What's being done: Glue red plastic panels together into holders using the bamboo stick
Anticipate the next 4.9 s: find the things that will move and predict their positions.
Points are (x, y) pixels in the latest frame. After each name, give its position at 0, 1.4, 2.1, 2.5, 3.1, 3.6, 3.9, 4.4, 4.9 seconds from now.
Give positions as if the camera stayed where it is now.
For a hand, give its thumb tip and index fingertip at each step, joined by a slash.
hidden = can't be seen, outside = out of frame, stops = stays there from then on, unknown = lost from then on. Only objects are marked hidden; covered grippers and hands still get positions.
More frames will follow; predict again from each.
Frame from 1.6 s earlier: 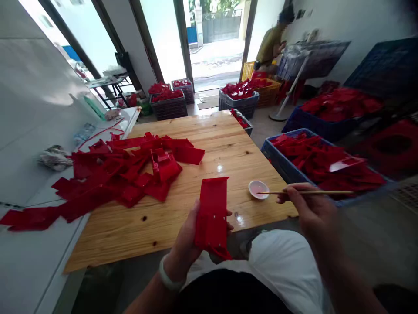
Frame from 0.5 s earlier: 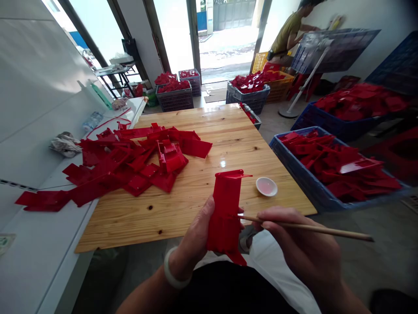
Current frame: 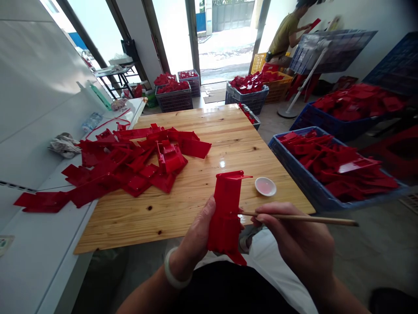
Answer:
bamboo stick: (298, 218) hidden (303, 196) (294, 189) (289, 184) (313, 230) (305, 226) (301, 225) (300, 220)
red plastic holder: (226, 215) (243, 155) stops
red plastic holder: (172, 158) (168, 157) (210, 199) (210, 195) (217, 206) (231, 221) stops
left hand: (212, 195)/(234, 206) (182, 166)/(180, 166) (213, 202)/(206, 183) (211, 193)/(210, 185) (205, 192)/(224, 197) (215, 195)/(241, 212) (216, 196)/(244, 213) stops

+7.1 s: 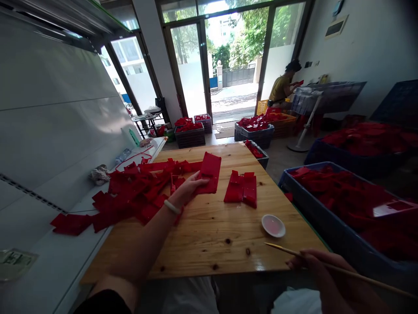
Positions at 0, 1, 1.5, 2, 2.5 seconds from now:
bamboo stick: hidden (333, 279) (330, 294) (319, 287) (307, 271)
red plastic holder: (208, 174) (215, 231) (227, 251) stops
left hand: (211, 178)/(212, 175) (210, 219)/(233, 224) (218, 234)/(241, 239) (219, 236)/(241, 240) (221, 236)/(241, 238)

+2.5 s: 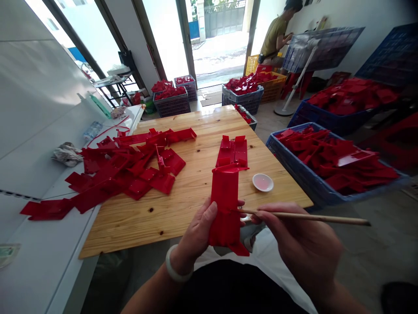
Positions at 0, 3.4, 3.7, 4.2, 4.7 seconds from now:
bamboo stick: (304, 217) (281, 180) (282, 178) (281, 180) (286, 176)
red plastic holder: hidden (192, 186) (203, 189) (204, 197) (214, 198)
left hand: (216, 199)/(235, 198) (196, 175)/(199, 167) (197, 178)/(204, 170) (200, 188)/(205, 181) (204, 186)/(221, 186)
right hand: (257, 210)/(257, 211) (271, 177)/(272, 183) (271, 175)/(273, 182) (268, 176)/(268, 180) (276, 172)/(276, 180)

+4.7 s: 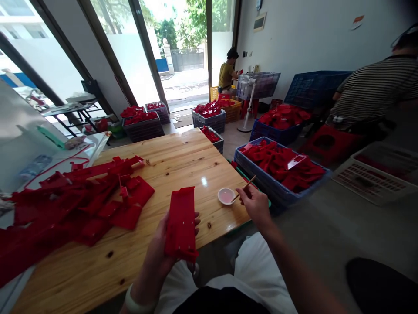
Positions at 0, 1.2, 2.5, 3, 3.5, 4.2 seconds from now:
bamboo stick: (244, 188) (240, 225) (249, 208) hidden hidden (250, 232)
red plastic holder: (182, 223) (177, 239) (190, 209) (199, 169) stops
red plastic holder: hidden (123, 191) (123, 191) (121, 190) (120, 203) (181, 231)
left hand: (171, 212)/(190, 208) (168, 220)/(198, 221) (186, 190)/(198, 198) (148, 167)/(143, 165) (114, 182)/(131, 178) (163, 220)/(198, 223)
right hand: (234, 186)/(238, 193) (213, 230)/(209, 229) (226, 211)/(227, 215) unknown

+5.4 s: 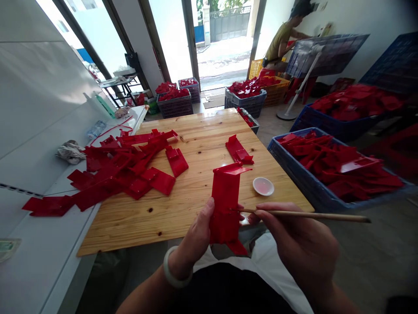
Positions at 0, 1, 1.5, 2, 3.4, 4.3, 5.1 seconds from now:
bamboo stick: (305, 215) (294, 201) hidden hidden (306, 238) (297, 234) (303, 224)
red plastic holder: (226, 208) (226, 204) (225, 154) stops
red plastic holder: (176, 160) (176, 160) (176, 160) (179, 154) (226, 228) (228, 227) (230, 224)
left hand: (210, 195)/(240, 206) (212, 186)/(238, 200) (205, 146)/(202, 146) (187, 145)/(182, 145) (215, 201)/(248, 219) stops
right hand: (257, 211)/(254, 209) (266, 200)/(263, 205) unknown

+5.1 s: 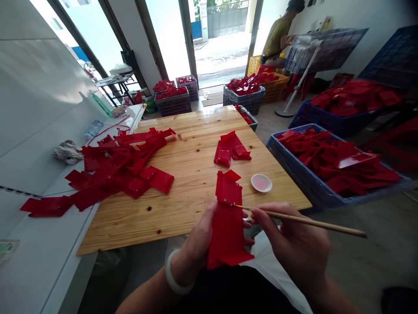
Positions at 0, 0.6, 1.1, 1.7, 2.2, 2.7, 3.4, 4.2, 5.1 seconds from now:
bamboo stick: (299, 220) (296, 218) (265, 204) (274, 213) (271, 220) (295, 207) (289, 183) (283, 177) (312, 203)
red plastic holder: (228, 222) (218, 222) (217, 220) (222, 223) (220, 223) (217, 156) (236, 141) stops
red plastic holder: (158, 180) (158, 180) (158, 180) (158, 180) (158, 180) (158, 180) (161, 179) (172, 174) (214, 213)
left hand: (214, 200)/(247, 215) (210, 199)/(232, 207) (208, 199)/(234, 206) (215, 199)/(240, 211) (214, 199)/(239, 211) (212, 143)/(217, 146) (162, 173)/(170, 163) (172, 173)/(170, 168) (196, 190)/(229, 200)
right hand: (254, 210)/(253, 212) (254, 214)/(252, 210) (237, 204)/(233, 202) (244, 211)/(238, 209) (242, 213)/(234, 212) (269, 205)/(264, 203) (278, 183)/(274, 185) (272, 177)/(274, 183) (276, 203)/(275, 197)

